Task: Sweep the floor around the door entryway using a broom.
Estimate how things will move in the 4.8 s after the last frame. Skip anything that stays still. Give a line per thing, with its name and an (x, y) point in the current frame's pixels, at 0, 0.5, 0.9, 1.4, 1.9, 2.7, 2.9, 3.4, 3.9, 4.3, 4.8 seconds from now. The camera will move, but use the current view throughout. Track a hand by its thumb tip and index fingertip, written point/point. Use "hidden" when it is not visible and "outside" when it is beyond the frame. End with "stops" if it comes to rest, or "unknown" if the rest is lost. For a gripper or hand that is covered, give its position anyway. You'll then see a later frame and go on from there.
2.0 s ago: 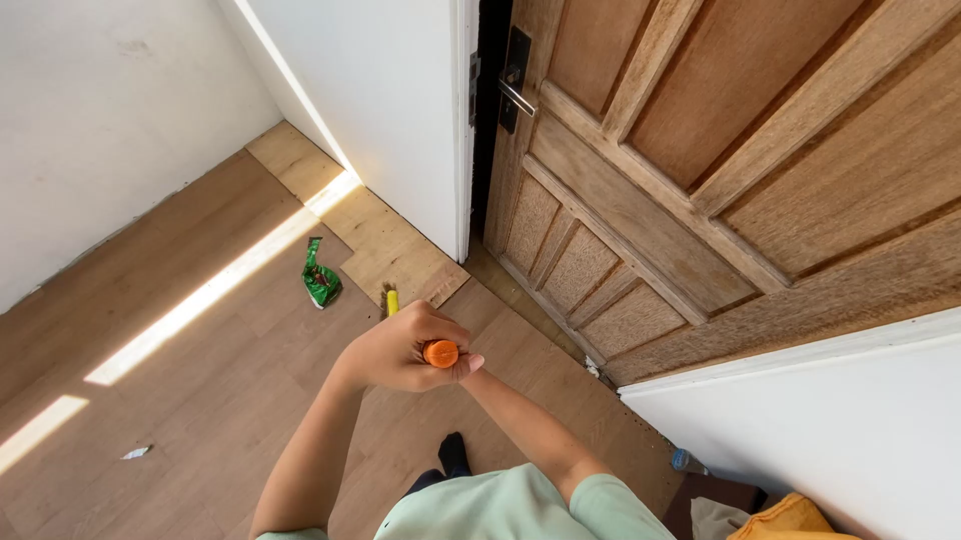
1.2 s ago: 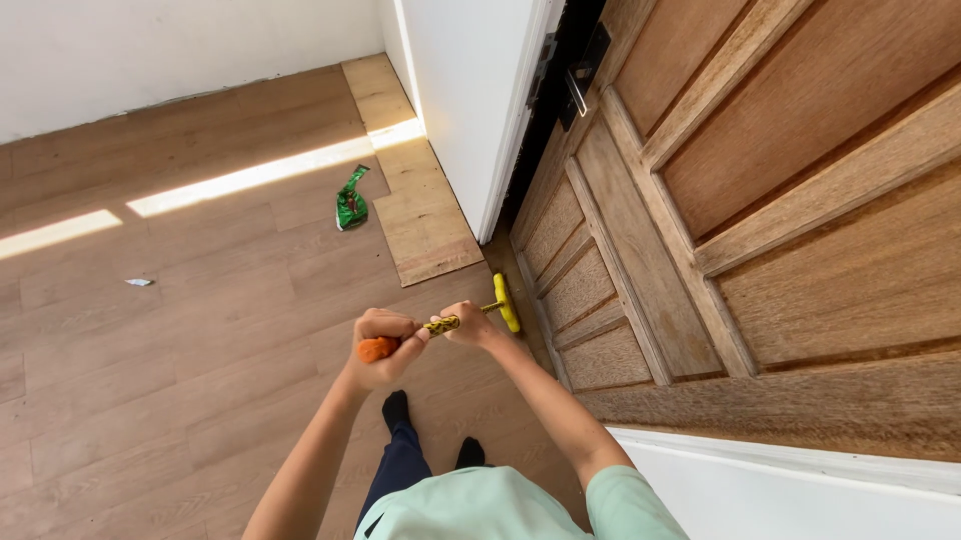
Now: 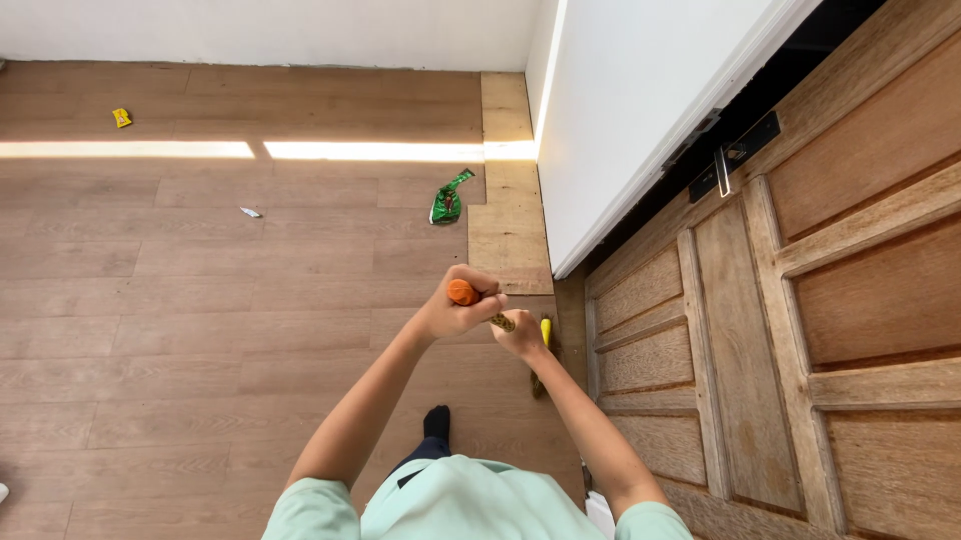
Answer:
yellow broom with orange-capped patterned handle: (505, 322) (400, 294) (454, 299) (436, 260) (458, 247) (495, 188) (491, 199) (497, 177) (477, 112) (473, 106) (511, 175)
torn green plastic wrapper: (447, 201) (447, 201) (447, 201) (447, 201) (447, 201) (447, 201) (447, 201) (447, 201) (430, 113) (393, 64) (393, 64)
left hand: (499, 300)/(472, 312) (453, 303)/(422, 309) (441, 279)/(417, 290) (432, 208)/(398, 229) (459, 207)/(433, 217) (521, 190)/(504, 185) (520, 177)/(506, 178) (500, 100)/(466, 96) (507, 148)/(501, 137) (481, 43)/(464, 30) (523, 91)/(502, 78)
right hand: (493, 317)/(501, 328) (378, 281)/(388, 293) (445, 308)/(450, 312) (422, 278)/(434, 287) (448, 259)/(454, 270) (468, 192)/(461, 192) (475, 202)/(471, 204) (490, 211)/(500, 221) (459, 123)/(463, 131) (461, 135)/(464, 145) (501, 205)/(501, 214)

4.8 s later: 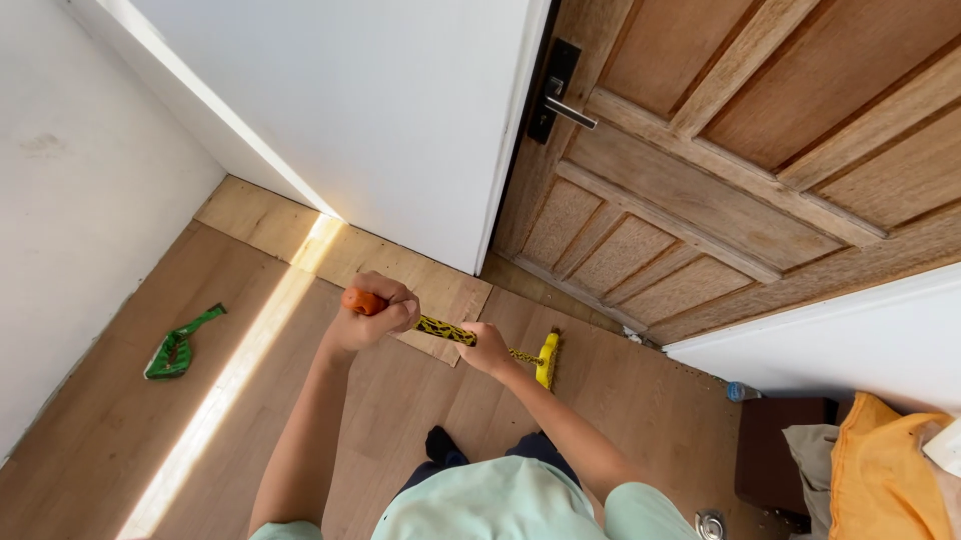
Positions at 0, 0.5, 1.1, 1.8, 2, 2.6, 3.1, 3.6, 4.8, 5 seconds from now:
yellow broom with orange-capped patterned handle: (456, 334) (527, 343) (692, 372) (692, 420) (693, 420) (610, 427) (579, 462) (638, 474) (721, 433) (727, 429)
left hand: (408, 306)/(379, 321) (578, 330)/(543, 333) (730, 362)/(708, 376) (807, 424)/(777, 420) (734, 436)/(715, 431) (692, 454)/(656, 453) (592, 478)/(577, 485) (629, 489)/(619, 496) (779, 456)/(760, 469) (872, 462)/(837, 473)
right hand: (456, 339)/(464, 343) (485, 335)/(489, 339) (649, 359)/(655, 368) (619, 412)/(618, 411) (645, 410)/(648, 419) (550, 416)/(556, 421) (549, 444)/(552, 452) (616, 447)/(620, 464) (670, 417)/(667, 422) (654, 420)/(645, 417)

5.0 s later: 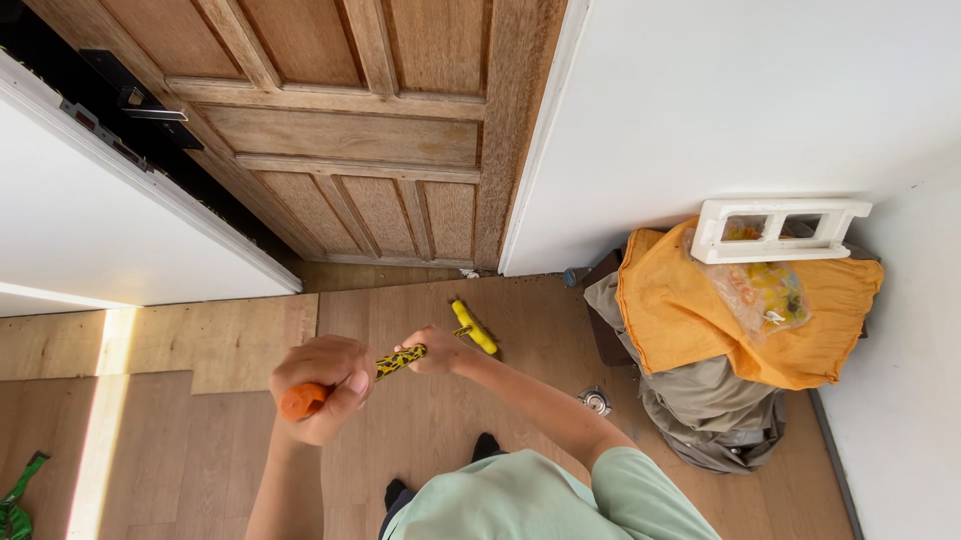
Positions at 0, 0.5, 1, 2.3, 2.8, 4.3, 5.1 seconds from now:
yellow broom with orange-capped patterned handle: (402, 359) (486, 325) (405, 311) (376, 242) (450, 284) (426, 193) (321, 223)
left hand: (365, 374)/(332, 400) (463, 345)/(457, 351) (358, 309)/(322, 320) (397, 225)/(360, 227) (390, 269)/(372, 277) (431, 107)/(409, 140) (196, 162)/(208, 190)
right hand: (412, 361)/(407, 361) (488, 325)/(490, 327) (416, 321)/(412, 320) (439, 256)/(406, 256) (465, 290)/(467, 295) (403, 224)/(403, 220) (354, 249)/(375, 246)

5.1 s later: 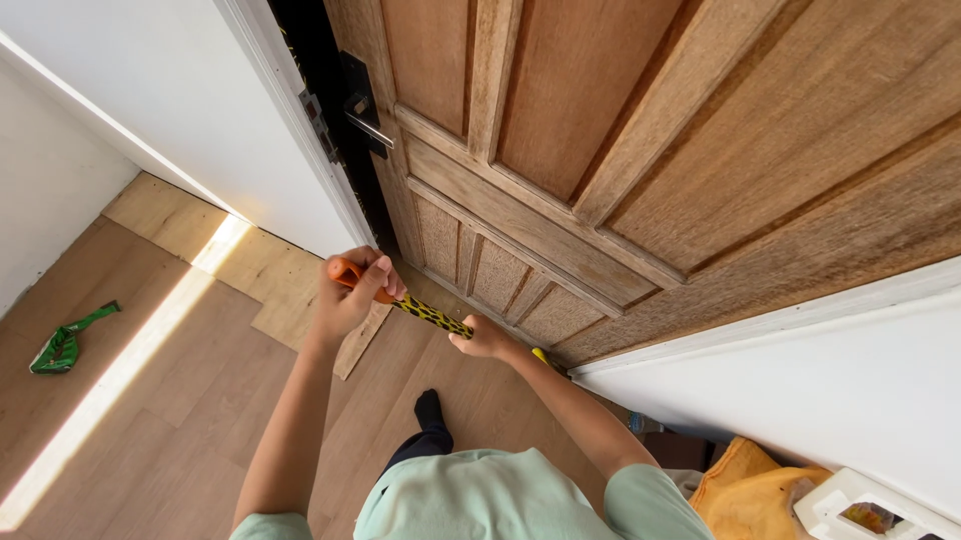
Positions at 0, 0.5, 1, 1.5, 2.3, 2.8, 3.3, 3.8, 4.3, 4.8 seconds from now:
yellow broom with orange-capped patterned handle: (446, 322) (326, 301) (376, 283) (390, 250) (358, 315) (337, 343) (292, 391) (255, 451) (262, 449) (243, 499)
left hand: (388, 259)/(382, 284) (315, 292)/(298, 293) (300, 240)/(295, 259) (410, 191)/(387, 215) (311, 281)/(301, 322) (297, 308)/(286, 340) (194, 428)/(180, 471) (196, 432)/(176, 464) (153, 505)/outside (219, 499)/(194, 538)
right hand: (453, 336)/(472, 344) (318, 302)/(329, 308) (391, 303)/(409, 309) (379, 282)/(389, 289) (372, 341)/(381, 341) (350, 365)/(369, 359) (337, 383)/(349, 380) (278, 456)/(276, 447) (309, 426)/(323, 422) (255, 477)/(258, 483)

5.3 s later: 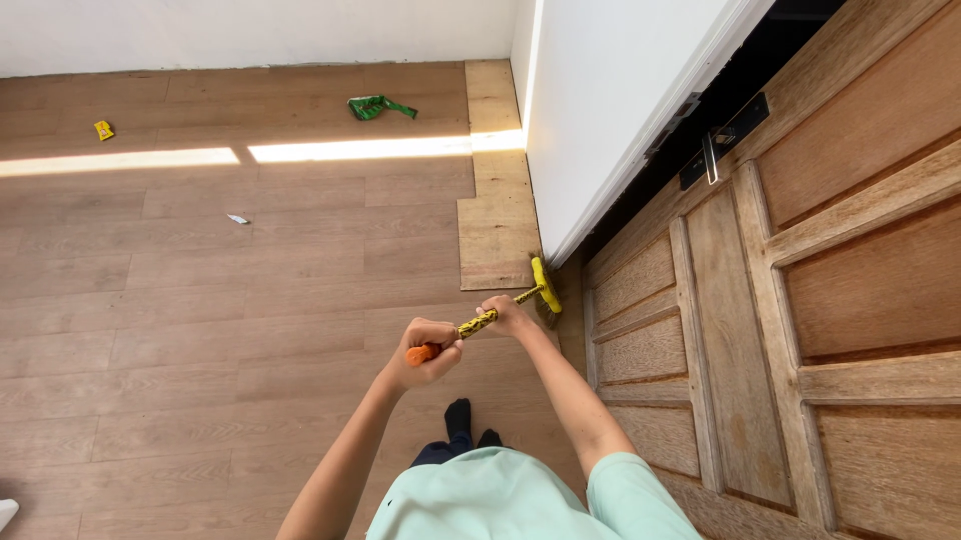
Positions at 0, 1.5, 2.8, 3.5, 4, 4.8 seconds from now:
yellow broom with orange-capped patterned handle: (480, 321) (518, 264) (598, 235) (529, 268) (541, 267) (509, 291)
wooden panelled door: (773, 293) (773, 293) (826, 266) (826, 277) (845, 280) (845, 280)
left hand: (453, 342)/(428, 353) (477, 236)/(473, 272) (568, 220)/(567, 255) (486, 256)/(480, 291) (490, 272)/(477, 298) (498, 267)/(476, 286)
right hand: (474, 310)/(487, 320) (670, 208)/(689, 189) (714, 182)/(719, 161) (706, 191)/(709, 174) (576, 289)/(587, 240) (512, 305)/(515, 298)

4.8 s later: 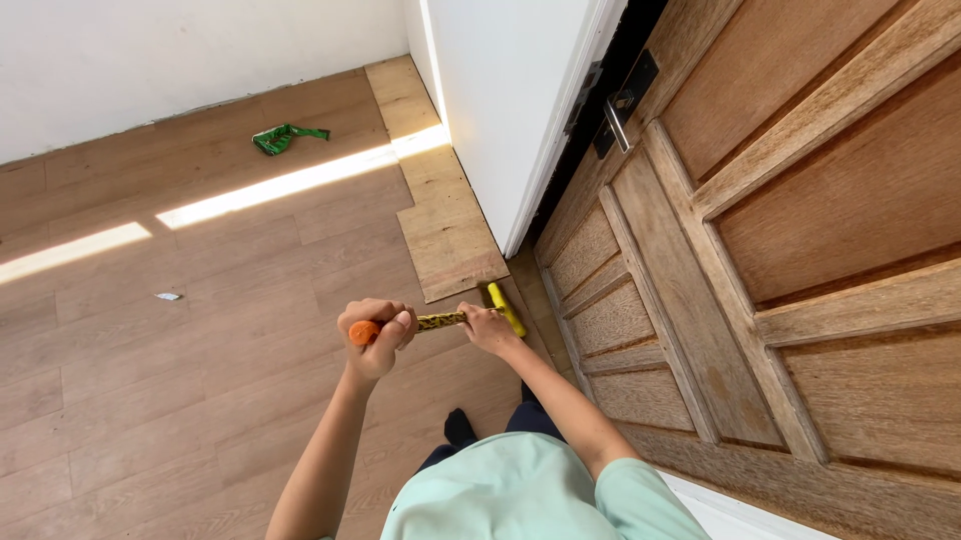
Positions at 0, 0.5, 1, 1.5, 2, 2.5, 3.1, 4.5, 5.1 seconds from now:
yellow broom with orange-capped patterned handle: (441, 320) (438, 326) (488, 273) (587, 230) (591, 220) (512, 252) (560, 248) (458, 305) (433, 320)
wooden panelled door: (728, 255) (728, 255) (779, 222) (805, 182) (820, 187) (777, 225) (807, 215) (748, 208) (748, 208)
left hand: (404, 315)/(387, 341) (437, 340)/(412, 362) (483, 255)/(469, 285) (566, 213)/(558, 241) (559, 209)/(542, 245) (483, 237)/(463, 271) (531, 224)/(513, 260) (458, 281)/(441, 308) (456, 274)/(439, 301)
right hand: (459, 324)/(460, 316) (445, 328)/(442, 317) (657, 168)/(676, 138) (652, 156)/(655, 139) (645, 164)/(649, 148) (645, 167)/(649, 154) (650, 168)/(653, 156) (458, 317)/(456, 308) (422, 329)/(422, 323)

